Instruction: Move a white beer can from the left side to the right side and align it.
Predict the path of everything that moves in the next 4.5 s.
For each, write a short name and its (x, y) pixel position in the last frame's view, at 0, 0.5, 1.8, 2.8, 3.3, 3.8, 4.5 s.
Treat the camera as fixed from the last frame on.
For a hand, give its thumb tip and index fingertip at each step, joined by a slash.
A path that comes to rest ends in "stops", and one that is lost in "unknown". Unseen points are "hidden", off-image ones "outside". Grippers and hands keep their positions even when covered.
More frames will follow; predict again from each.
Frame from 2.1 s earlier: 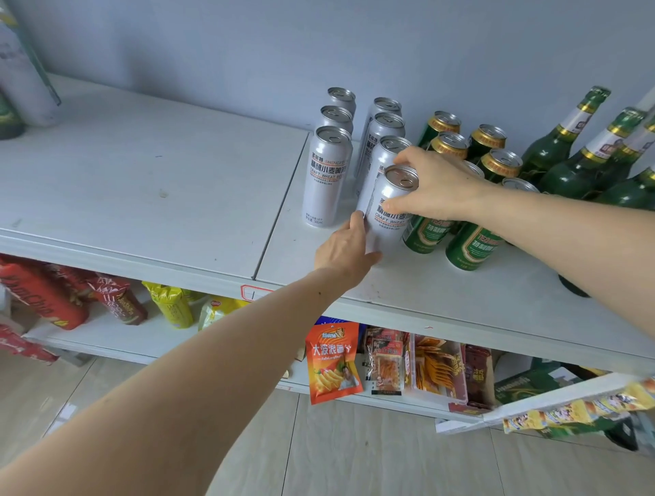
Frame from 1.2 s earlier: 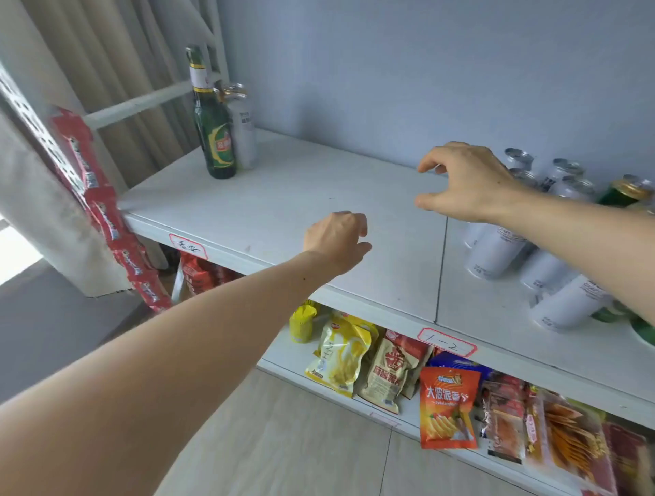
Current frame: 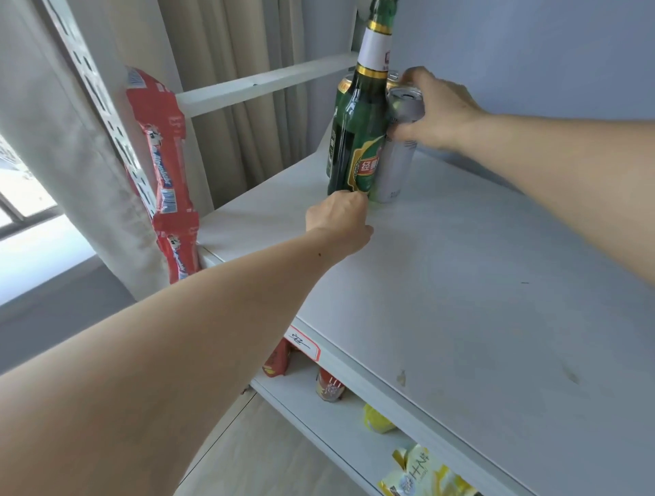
white beer can: (396, 146) (400, 151) outside hidden outside outside outside
left hand: (367, 221)/(357, 207) (390, 199)/(373, 181) outside/(630, 313) unknown
right hand: (386, 132)/(401, 80) (402, 130)/(418, 91) outside unknown

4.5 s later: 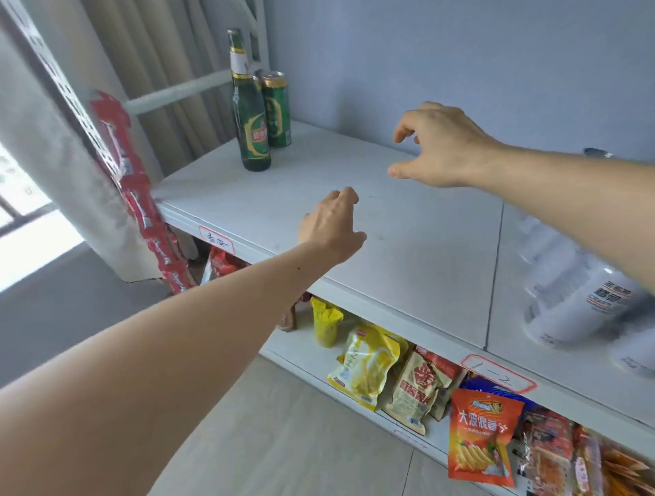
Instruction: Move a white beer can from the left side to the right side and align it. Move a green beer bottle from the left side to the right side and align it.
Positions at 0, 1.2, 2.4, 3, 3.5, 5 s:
green beer bottle: (249, 112) (255, 113) (575, 179) outside outside outside
left hand: (361, 229)/(353, 197) (267, 143)/(243, 130) (536, 290)/(494, 196) outside outside outside
right hand: (389, 170)/(397, 141) (229, 73)/(243, 66) (654, 9)/outside unknown

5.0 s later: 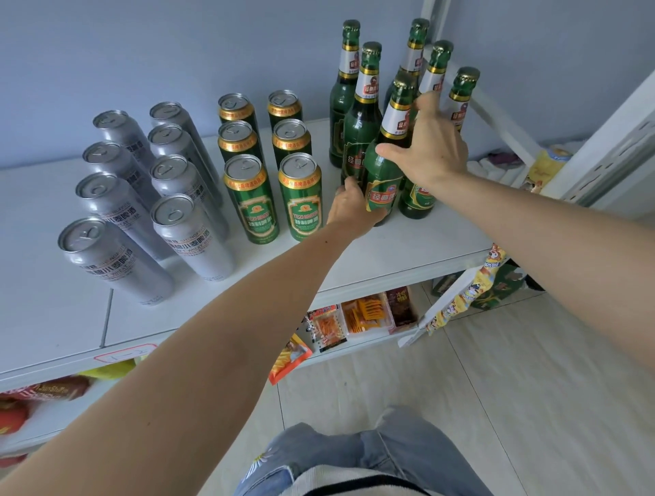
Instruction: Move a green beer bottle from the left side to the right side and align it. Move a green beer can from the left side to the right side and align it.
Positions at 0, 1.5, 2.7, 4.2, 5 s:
green beer bottle: (387, 166) hidden hidden hidden (355, 190)
green beer can with gold rim: outside outside outside outside (260, 248)
left hand: (384, 209)/(356, 184) outside outside outside (284, 299)/(248, 262)
right hand: (380, 146)/(416, 111) outside outside outside (229, 262)/(237, 207)

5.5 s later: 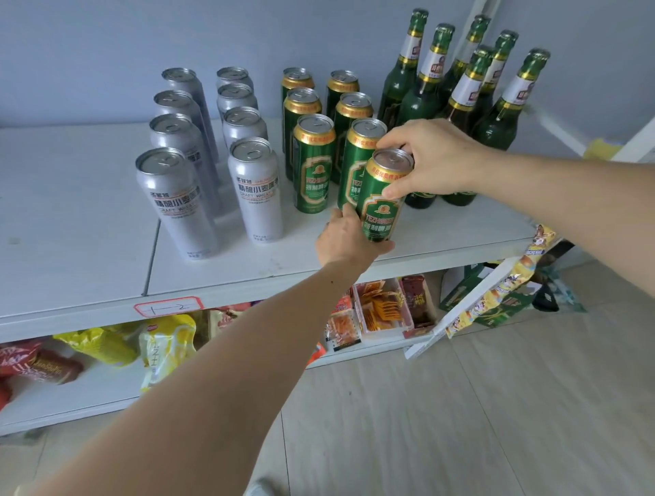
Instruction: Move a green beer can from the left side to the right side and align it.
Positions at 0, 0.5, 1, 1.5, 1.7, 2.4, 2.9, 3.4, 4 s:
green beer can with gold rim: (383, 196) (380, 193) (374, 210) stops
left hand: (394, 242)/(353, 219) (394, 238)/(353, 215) (367, 233)/(337, 208) (153, 286)/(145, 268) outside outside outside outside outside
right hand: (383, 199)/(377, 155) (383, 191)/(381, 144) (356, 165)/(352, 124) (116, 196)/(105, 170) outside outside outside outside outside

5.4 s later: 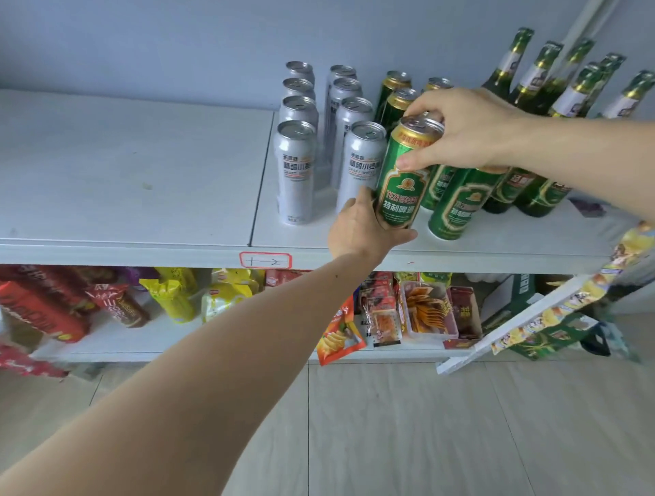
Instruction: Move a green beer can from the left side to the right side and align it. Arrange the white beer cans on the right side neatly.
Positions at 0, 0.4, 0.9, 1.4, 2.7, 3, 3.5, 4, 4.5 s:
white beer can: (360, 164) (360, 164) (360, 164) (360, 164) (360, 174) stops
green beer can with gold rim: (407, 172) (419, 181) (414, 179) (417, 183) (416, 198) stops
left hand: (417, 230)/(376, 202) (427, 227)/(392, 206) (424, 224)/(388, 204) (422, 223)/(391, 207) (315, 164)/(307, 122) (312, 160)/(308, 129) (310, 160)/(311, 128) (313, 86)/(293, 78) (311, 117)/(308, 100)
right hand: (396, 162)/(404, 119) (413, 175)/(414, 135) (415, 178)/(413, 133) (424, 186)/(417, 136) (353, 158)/(367, 117) (347, 157)/(365, 128) (349, 159)/(369, 135) (349, 99)/(375, 92) (335, 123)/(353, 99)

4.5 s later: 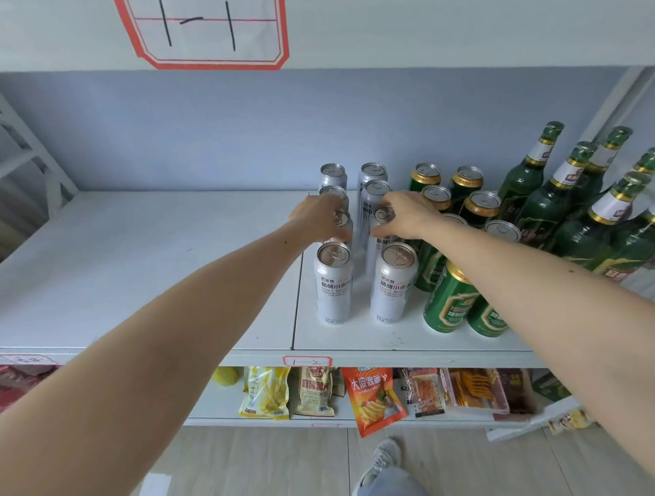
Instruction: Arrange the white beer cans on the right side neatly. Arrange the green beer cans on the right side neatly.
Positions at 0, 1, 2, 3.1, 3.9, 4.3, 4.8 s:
left hand: (347, 232)/(343, 212) (343, 192)/(332, 176) (348, 203)/(337, 183) (338, 175)/(340, 170) (431, 169)/(428, 150) (435, 178)/(427, 173) (446, 167)/(437, 153)
right hand: (369, 234)/(385, 205) (369, 194)/(387, 172) (367, 207)/(387, 191) (368, 178)/(380, 177) (466, 177)/(472, 155) (464, 185)/(463, 164) (471, 180)/(476, 160)

